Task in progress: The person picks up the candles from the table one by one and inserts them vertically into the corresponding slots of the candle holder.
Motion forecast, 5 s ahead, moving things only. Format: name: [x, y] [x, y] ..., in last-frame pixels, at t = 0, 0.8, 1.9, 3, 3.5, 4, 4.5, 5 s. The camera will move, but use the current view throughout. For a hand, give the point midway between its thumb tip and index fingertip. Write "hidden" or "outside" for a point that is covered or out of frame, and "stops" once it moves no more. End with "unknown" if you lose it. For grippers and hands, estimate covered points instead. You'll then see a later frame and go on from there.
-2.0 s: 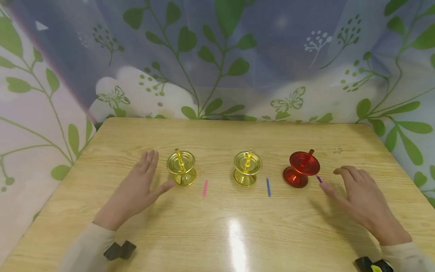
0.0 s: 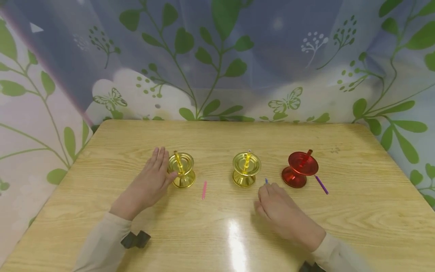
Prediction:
right hand: [259, 199] [232, 199] [223, 191] [207, 188] stops

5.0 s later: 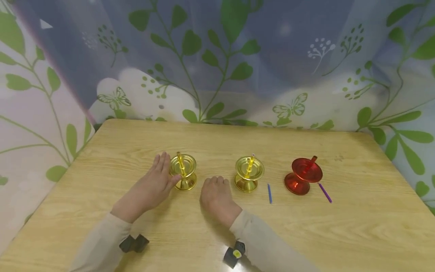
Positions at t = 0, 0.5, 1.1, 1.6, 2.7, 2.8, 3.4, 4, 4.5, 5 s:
pink candle: hidden hidden [192, 148] [180, 144] [177, 146] stops
right hand: [211, 189] [213, 183] [196, 151] [182, 145] [179, 146] [179, 147] [180, 150] [180, 150] [180, 151] [185, 152]

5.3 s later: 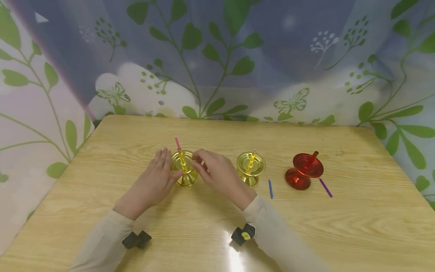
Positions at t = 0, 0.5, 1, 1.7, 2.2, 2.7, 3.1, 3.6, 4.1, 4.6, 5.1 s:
blue candle: [271, 189] [271, 189] [271, 189] hidden hidden [273, 187] [268, 184] hidden hidden hidden [269, 160]
left hand: [178, 160] [178, 163] [181, 171] [212, 174] [229, 168] [241, 162] [244, 162] [245, 167] [245, 167] unknown
right hand: [194, 161] [221, 182] [240, 187] [262, 186] [267, 185] [272, 187] [270, 187] [269, 187] [269, 187] [268, 186] [268, 164]

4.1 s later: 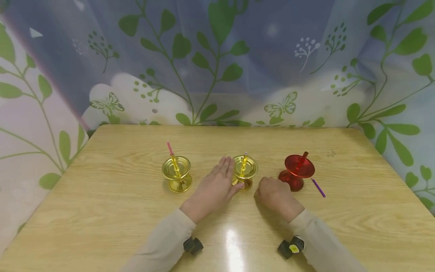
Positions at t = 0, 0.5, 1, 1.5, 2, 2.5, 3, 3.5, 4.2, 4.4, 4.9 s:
blue candle: hidden hidden [260, 162] [268, 151] [250, 142] [247, 143] stops
right hand: [262, 190] [262, 188] [260, 166] [268, 157] [248, 144] [246, 146] [245, 147] [243, 151] [244, 153] [244, 152] [253, 156]

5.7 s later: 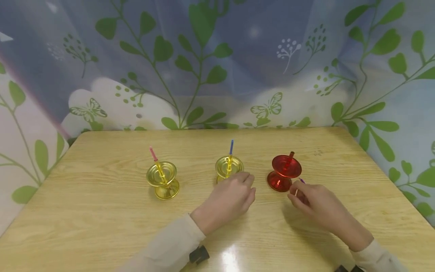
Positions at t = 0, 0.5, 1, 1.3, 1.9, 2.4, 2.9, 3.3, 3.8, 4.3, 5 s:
purple candle: [302, 181] [302, 181] [303, 184] [303, 185] [304, 185] [305, 179] [306, 170] [305, 170] [304, 170] [304, 169] [306, 167]
left hand: [252, 181] [275, 166] [279, 166] [277, 165] stops
right hand: [286, 193] [304, 186] [304, 188] [304, 188] [306, 188] [305, 184] [305, 175] [305, 174] [304, 174] stops

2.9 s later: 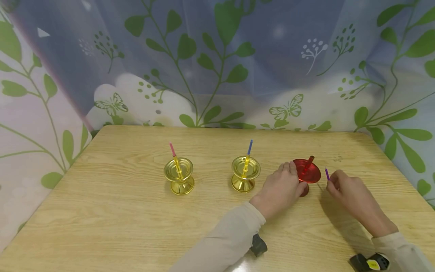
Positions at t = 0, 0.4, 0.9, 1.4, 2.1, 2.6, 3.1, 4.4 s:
purple candle: [328, 175] [327, 175] [325, 175] [325, 174] [328, 172] [342, 152] [327, 145] [316, 149]
right hand: [325, 181] [324, 180] [323, 179] [322, 179] [324, 176] [334, 160] [319, 149] [310, 153]

